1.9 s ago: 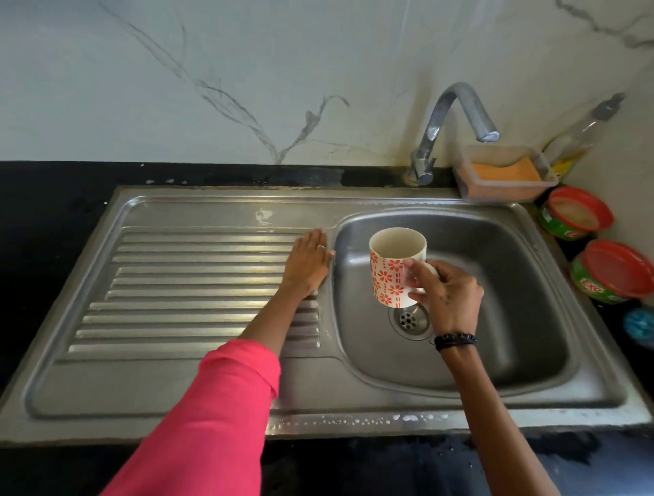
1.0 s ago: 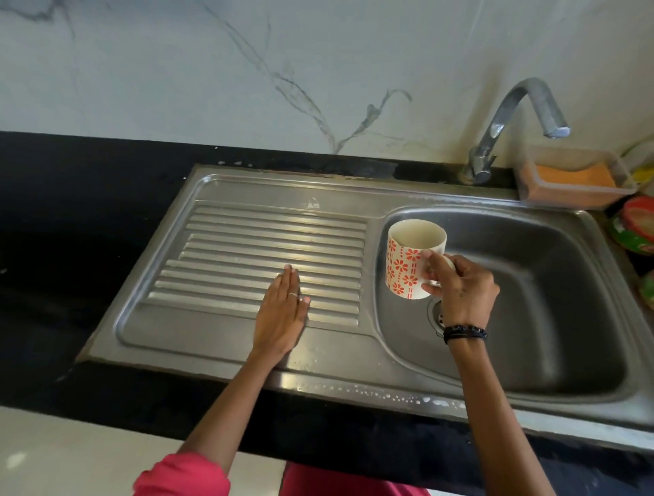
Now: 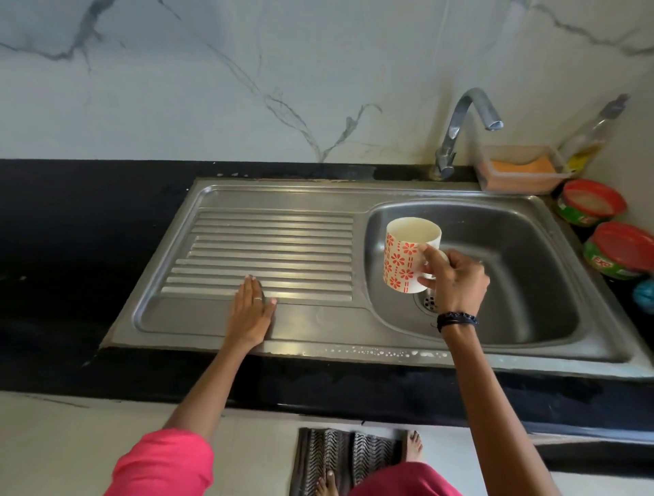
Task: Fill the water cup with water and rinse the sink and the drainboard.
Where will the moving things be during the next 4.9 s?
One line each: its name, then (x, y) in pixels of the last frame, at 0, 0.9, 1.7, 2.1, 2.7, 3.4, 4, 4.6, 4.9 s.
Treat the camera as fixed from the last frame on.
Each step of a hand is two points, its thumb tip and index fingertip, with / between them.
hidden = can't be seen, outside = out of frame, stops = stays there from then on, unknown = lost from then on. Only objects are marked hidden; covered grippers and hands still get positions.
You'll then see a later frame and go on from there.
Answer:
white mug with red flowers: (411, 255) (489, 211) (461, 207) (457, 206) (458, 209) (451, 210) (451, 207) (455, 211) (454, 215)
chrome tap handle: (448, 165) (448, 165) hidden hidden hidden (438, 174) stops
left hand: (273, 296)/(253, 275) (453, 166)/(432, 162) (435, 167)/(443, 180) (436, 166)/(446, 178) (437, 167)/(442, 180) (437, 169)/(447, 177) (435, 168)/(441, 180) stops
right hand: (426, 244)/(425, 263) (501, 206)/(499, 215) (472, 209)/(467, 212) (469, 208)/(457, 212) (470, 212)/(459, 217) (461, 216)/(461, 211) (464, 211)/(460, 209) (470, 212)/(459, 215) (464, 219)/(460, 218)

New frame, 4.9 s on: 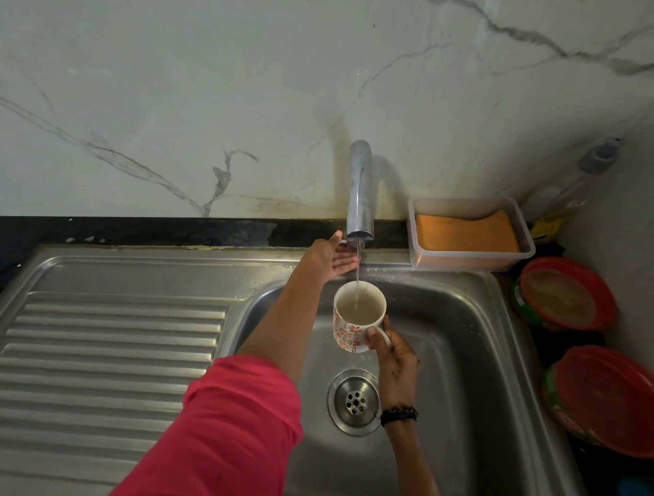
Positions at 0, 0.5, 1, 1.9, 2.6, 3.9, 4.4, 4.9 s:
white mug with red flowers: (359, 316) (362, 317) (359, 317) (359, 318) (360, 318) (359, 324) (359, 329) (363, 335)
right hand: (368, 330)/(370, 316) (373, 332)/(368, 326) (370, 332)/(371, 319) (369, 329)/(369, 327) (372, 329)/(372, 327) (374, 336)/(373, 325) (373, 341)/(370, 338) (378, 346)/(374, 332)

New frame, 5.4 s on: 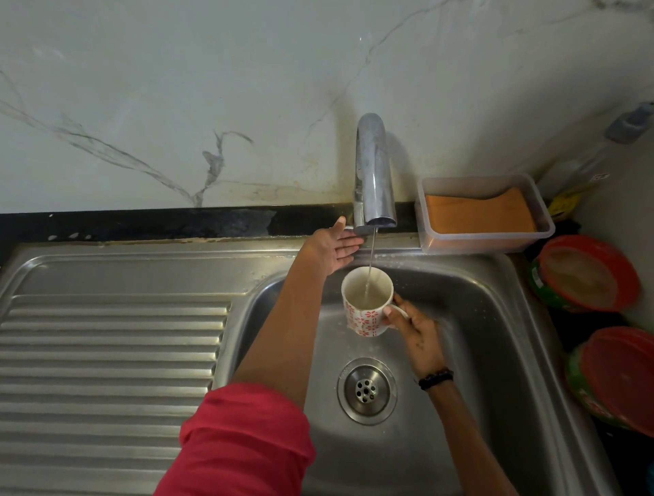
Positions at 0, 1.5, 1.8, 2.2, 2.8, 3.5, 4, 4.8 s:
white mug with red flowers: (367, 302) (372, 312) (373, 305) (368, 311) (368, 346) (225, 292) (313, 300) (352, 309)
chrome tap handle: (352, 229) (353, 229) (353, 229) (356, 218) (363, 222) stops
left hand: (349, 228)/(358, 238) (347, 224)/(355, 233) (348, 224)/(353, 232) (348, 211)/(349, 225) (327, 262)/(324, 232) (182, 272)/(154, 257) (250, 294)/(238, 259) (285, 273)/(258, 245)
right hand: (385, 310)/(386, 289) (386, 319)/(388, 311) (392, 318)/(394, 298) (386, 321)/(390, 303) (389, 349)/(384, 336) (201, 258)/(223, 261) (297, 262)/(311, 262) (345, 272)/(354, 283)

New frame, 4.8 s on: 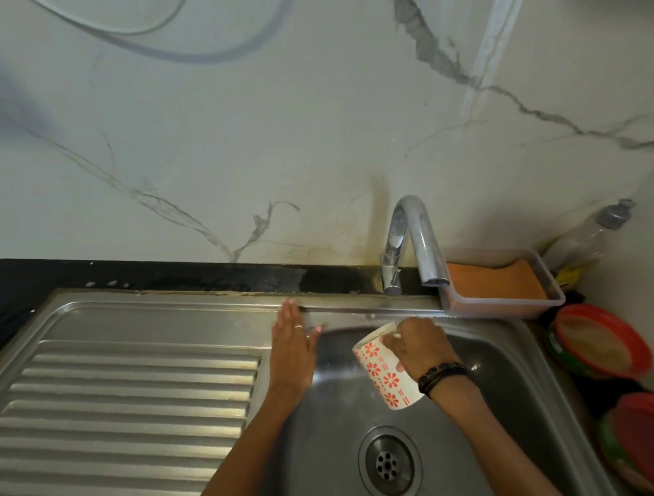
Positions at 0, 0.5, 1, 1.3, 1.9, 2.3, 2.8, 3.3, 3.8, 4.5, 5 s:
white mug with red flowers: (389, 366) (428, 356) (437, 365) (488, 383) (464, 362) (428, 416) (481, 399) (399, 384) (397, 364) (392, 372) (388, 364)
chrome tap handle: (393, 282) (393, 282) (393, 282) (393, 282) (393, 282) (393, 282) (392, 285) (384, 282) (379, 289) stops
left hand: (322, 328)/(293, 300) (382, 361)/(381, 330) (398, 345)/(404, 307) (418, 351)/(429, 320) (373, 340)/(383, 308) (382, 316)/(384, 299) (403, 294)/(394, 284) (389, 277)/(394, 286) (382, 287)/(385, 290) (383, 285)/(387, 294) (379, 290)/(386, 296)
right hand: (383, 329)/(389, 340) (427, 322)/(434, 334) (438, 335)/(446, 348) (493, 351)/(502, 362) (479, 327)/(487, 340) (429, 375)/(435, 397) (507, 388)/(512, 409) (403, 396)/(403, 403) (405, 390)/(404, 387) (397, 395)/(399, 385) (394, 387)/(398, 380)

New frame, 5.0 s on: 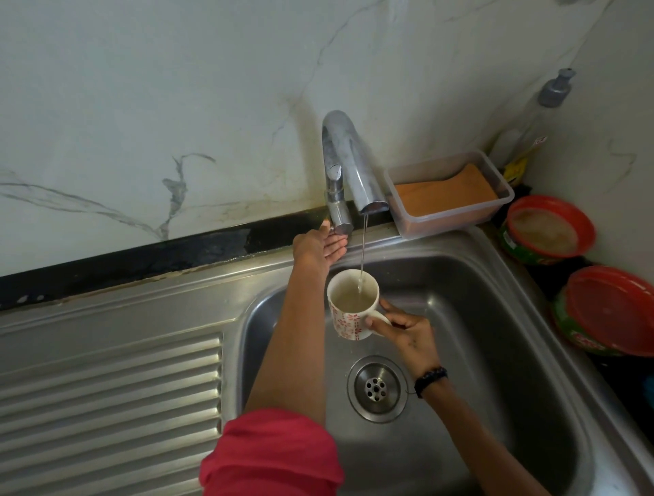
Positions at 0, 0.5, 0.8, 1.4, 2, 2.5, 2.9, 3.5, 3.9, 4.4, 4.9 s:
white mug with red flowers: (354, 304) (365, 295) (360, 295) (360, 290) (361, 293) (370, 296) (369, 297) (360, 292) stops
right hand: (364, 324)/(366, 317) (378, 316)/(379, 304) (373, 317)/(375, 312) (373, 310)/(374, 297) (374, 312)/(374, 302) (385, 310)/(386, 297) (384, 305)/(384, 294) (374, 308)/(375, 301) (379, 311)/(380, 305) (380, 309)/(382, 296) (380, 308)/(381, 291)

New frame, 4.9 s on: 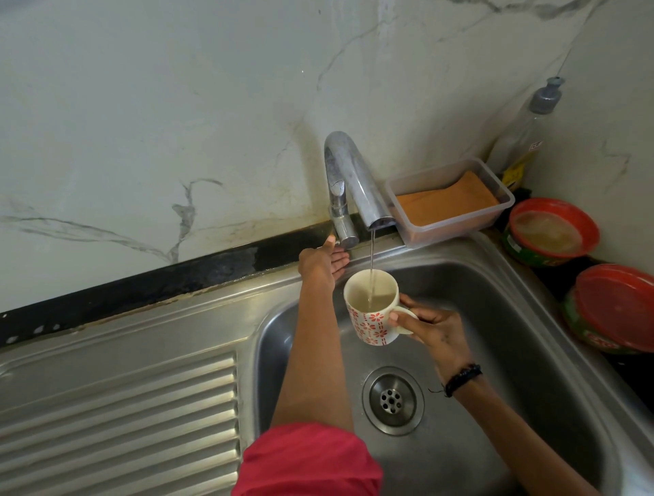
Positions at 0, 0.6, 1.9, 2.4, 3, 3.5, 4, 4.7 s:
white mug with red flowers: (372, 307) (376, 306) (387, 328) (473, 384) (572, 461) outside outside outside
chrome tap handle: (338, 242) (338, 243) (344, 231) stops
left hand: (336, 240)/(343, 251) (337, 241)/(345, 250) (340, 232)/(343, 227) (447, 316)/(464, 289) (481, 345)/(547, 326) (519, 457)/(524, 405) outside outside
right hand: (391, 319)/(390, 302) (392, 318)/(392, 306) (403, 333)/(399, 331) (497, 356)/(497, 375) (609, 467)/outside outside outside outside

